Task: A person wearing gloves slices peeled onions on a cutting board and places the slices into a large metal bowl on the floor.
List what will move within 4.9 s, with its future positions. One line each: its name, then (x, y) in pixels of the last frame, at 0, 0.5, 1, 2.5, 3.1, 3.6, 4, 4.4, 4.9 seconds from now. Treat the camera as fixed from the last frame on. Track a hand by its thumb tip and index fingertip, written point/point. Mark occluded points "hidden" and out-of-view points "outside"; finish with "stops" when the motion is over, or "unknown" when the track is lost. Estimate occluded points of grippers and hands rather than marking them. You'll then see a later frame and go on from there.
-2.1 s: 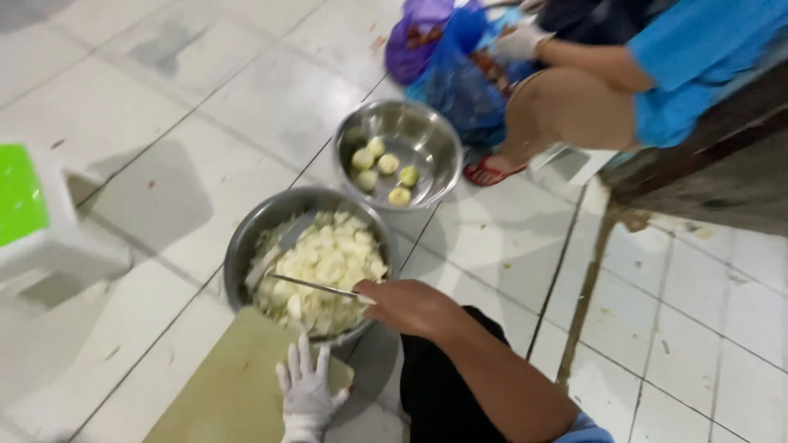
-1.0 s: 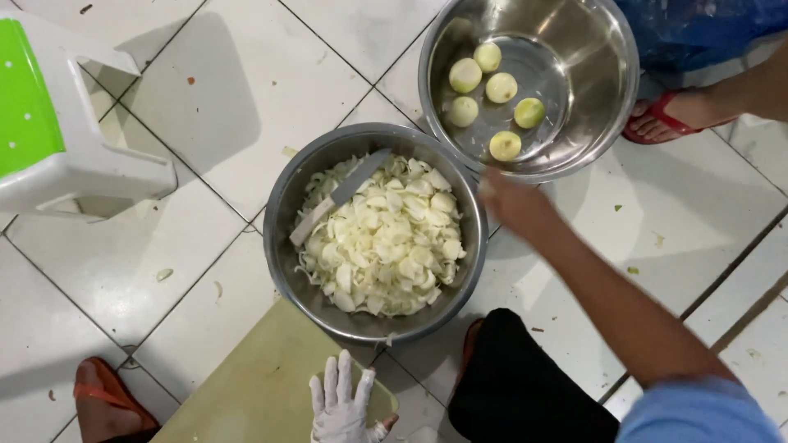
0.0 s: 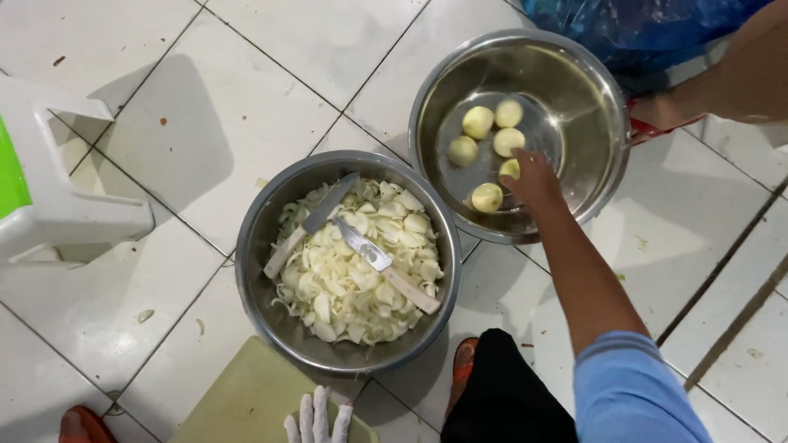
kitchen knife with pale handle: (385, 265) (385, 265) (385, 265) (385, 265) (385, 265) (385, 265) (385, 265) (385, 265) (403, 198)
shiny steel bowl of whole onions: (518, 135) (524, 124) (536, 122) (571, 143) stops
greenish peeled onion: (510, 170) hidden hidden (433, 299) stops
yellowish peeled onion: (486, 197) (486, 197) (480, 180) (345, 311) stops
pale peeled onion: (462, 150) (462, 150) (462, 150) (465, 130) (494, 128) outside outside (433, 303) (368, 251)
pale peeled onion: (508, 141) (508, 141) (508, 141) hidden (526, 156) outside outside (438, 309) (398, 283)
left hand: (349, 397)/(345, 404) (347, 406)/(350, 392) (386, 433)/(354, 386) (365, 394)/(360, 388) (408, 413)/(379, 365) (415, 423)/(384, 380) (366, 419)/(389, 385) (429, 395)/(382, 351) (412, 310)/(386, 267)
right hand: (506, 180)/(515, 150) (500, 190)/(499, 165) (477, 194)/(497, 180) (469, 153)/(471, 119) (502, 135)/(505, 100) outside/(404, 362) outside/(370, 388) (427, 285)/(454, 257) (405, 231)/(417, 218)

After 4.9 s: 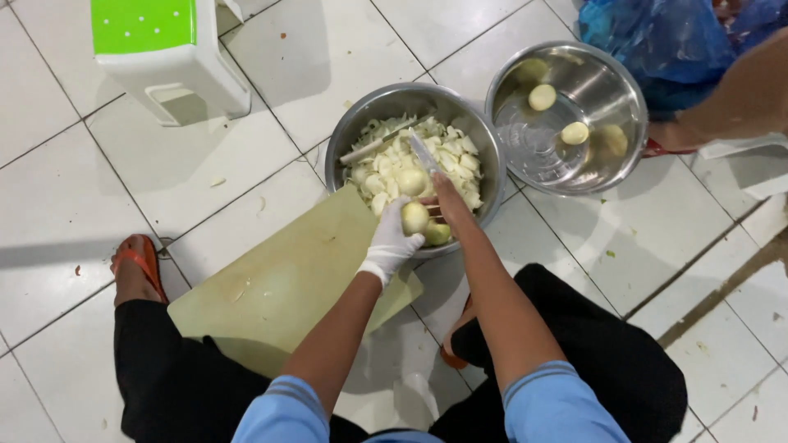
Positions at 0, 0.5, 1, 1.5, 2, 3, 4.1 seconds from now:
kitchen knife with pale handle: (430, 164) (438, 173) (476, 165) (491, 173) (519, 127) (428, 183) (418, 204)
green cutting board: (295, 281) (295, 281) (295, 281) (295, 281) (295, 281) (312, 256) (307, 258)
pale peeled onion: (414, 218) (337, 278) (372, 267) (398, 228) (424, 189) (304, 297) (311, 298)
left hand: (421, 237)/(411, 199) (354, 293)/(322, 265) (387, 285)/(363, 234) (480, 219)/(473, 168) (410, 166)/(420, 170) (296, 301)/(291, 275) (306, 301)/(300, 284)
right hand: (437, 171)/(439, 177) (451, 208)/(452, 183) (492, 189)/(495, 164) (529, 217)/(528, 192) (545, 171)/(539, 153) (440, 221)/(440, 206) (429, 234)/(428, 216)

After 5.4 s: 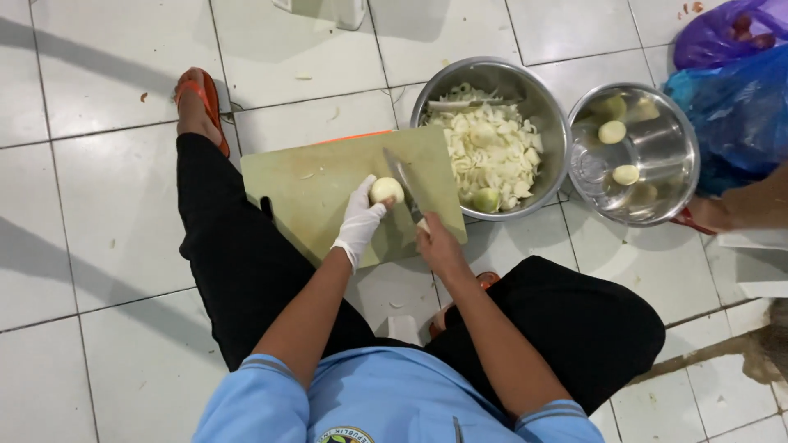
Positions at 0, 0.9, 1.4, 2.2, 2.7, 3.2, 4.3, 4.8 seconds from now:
kitchen knife with pale handle: (409, 199) (399, 183) (385, 186) (390, 194) (387, 188) (366, 155) (521, 194) (435, 227)
pale peeled onion: (387, 192) (374, 182) (370, 183) (384, 181) (386, 177) (384, 165) (420, 208) (432, 239)
left hand: (395, 199)/(373, 175) (374, 182)/(358, 173) (375, 181)/(361, 177) (381, 150)/(369, 128) (379, 146)/(365, 125) (393, 172)/(383, 146) (436, 220)/(422, 191) (429, 273)/(436, 225)
right hand: (421, 230)/(422, 217) (416, 219)/(419, 205) (407, 221)/(408, 211) (397, 194)/(398, 214) (395, 186)/(393, 207) (394, 187)/(388, 193) (503, 217)/(507, 205) (425, 243)/(434, 226)

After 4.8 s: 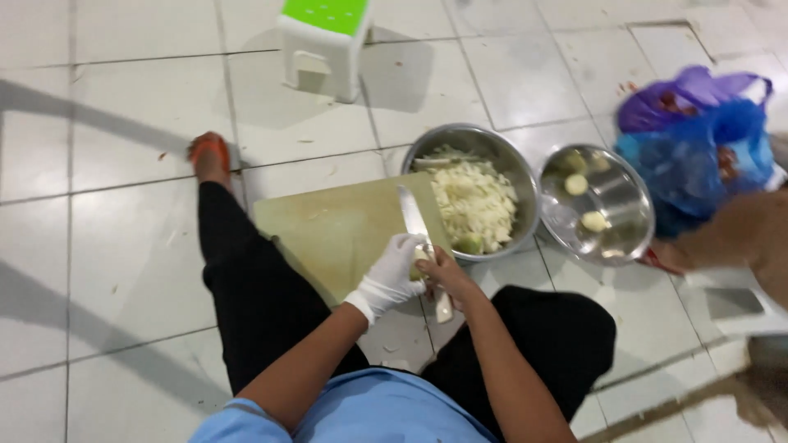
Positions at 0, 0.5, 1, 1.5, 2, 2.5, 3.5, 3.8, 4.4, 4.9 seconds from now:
kitchen knife with pale handle: (424, 249) (428, 237) (446, 227) (441, 225) (455, 230) (426, 226) (413, 213) (415, 216) (411, 210) (411, 209)
pale peeled onion: (421, 258) (415, 253) (448, 243) (440, 240) (420, 234) (410, 223) (405, 217) stops
left hand: (420, 288)/(424, 244) (439, 268)/(409, 220) (328, 237)/(326, 209) (427, 249)/(413, 201) (420, 245)/(429, 221) (409, 243)/(413, 220) (406, 231)/(404, 219) stops
right hand: (415, 261)/(423, 249) (432, 247)/(430, 237) (470, 234)/(433, 244) (446, 240)/(439, 228) (454, 240)/(453, 234) (433, 255)/(439, 246) (424, 249)/(428, 238) (428, 244)/(428, 235) (428, 227)/(427, 239) (429, 237)/(425, 236)

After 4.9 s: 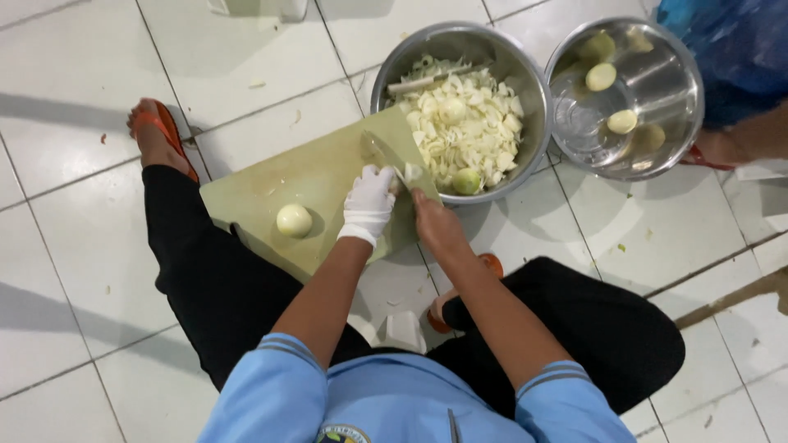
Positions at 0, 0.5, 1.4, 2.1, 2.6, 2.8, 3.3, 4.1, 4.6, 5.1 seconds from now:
kitchen knife with pale handle: (394, 169) (391, 171) (390, 170) (388, 170) (384, 176) (388, 174) (390, 172) (391, 177) (438, 163) (426, 171)
pale peeled onion: (388, 178) (385, 181) (386, 181) (381, 179) (380, 184) (384, 184) (383, 182) (384, 183) (385, 195) (384, 199)
small bunch of onion slices: (412, 171) (412, 171) (412, 171) (412, 171) (412, 171) (412, 171) (412, 171) (412, 171) (428, 160) hidden
left hand: (389, 194)/(389, 183) (387, 197)/(387, 181) (387, 196)/(388, 182) (384, 196)/(384, 187) (382, 198)/(383, 189) (381, 197)/(385, 194) (382, 193)/(387, 189) (385, 193)/(384, 191) (382, 206)/(383, 196) (381, 209)/(381, 194)
right hand: (418, 200)/(416, 196) (416, 212)/(416, 202) (412, 211)/(414, 199) (413, 208)/(411, 201) (410, 215)/(411, 203) (417, 202)/(410, 201) (415, 197)/(414, 197) (414, 209)/(412, 204) (460, 190)/(460, 175) (435, 211)/(443, 188)

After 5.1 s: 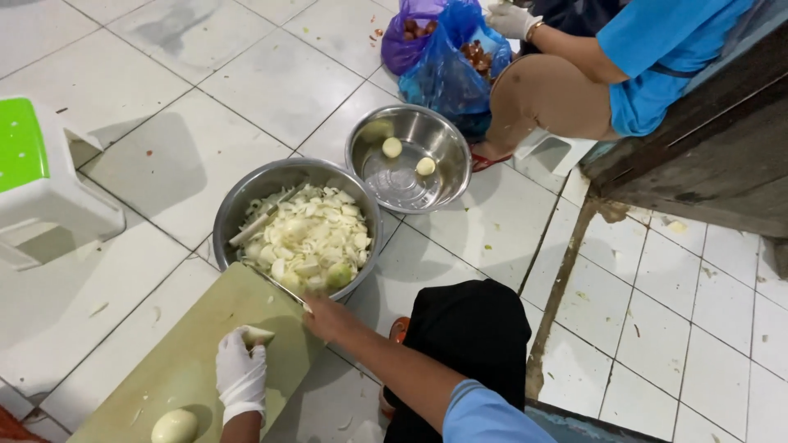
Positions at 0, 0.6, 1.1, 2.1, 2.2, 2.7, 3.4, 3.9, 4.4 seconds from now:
kitchen knife with pale handle: (282, 288) (265, 280) (244, 270) (255, 316) (256, 313) (263, 311) (280, 295) (253, 321) (253, 321)
pale peeled onion: (255, 336) (252, 336) (252, 321) (247, 322) (251, 321) (249, 321) (253, 319) (250, 326) (248, 328)
left hand: (258, 347)/(250, 334) (252, 346)/(245, 336) (257, 330)/(250, 327) (258, 327)/(254, 322) (261, 326)/(255, 323) (259, 326)/(253, 324) (266, 324)/(259, 320) (258, 337)/(248, 326) (258, 332)/(249, 330)
right hand: (309, 316)/(306, 292) (389, 422)/(334, 393) (294, 297)/(287, 275) (293, 330)/(295, 320) (273, 317)/(300, 324) (301, 328)/(299, 318) (312, 316)/(309, 303) (294, 340)/(291, 326) (291, 335)/(292, 326)

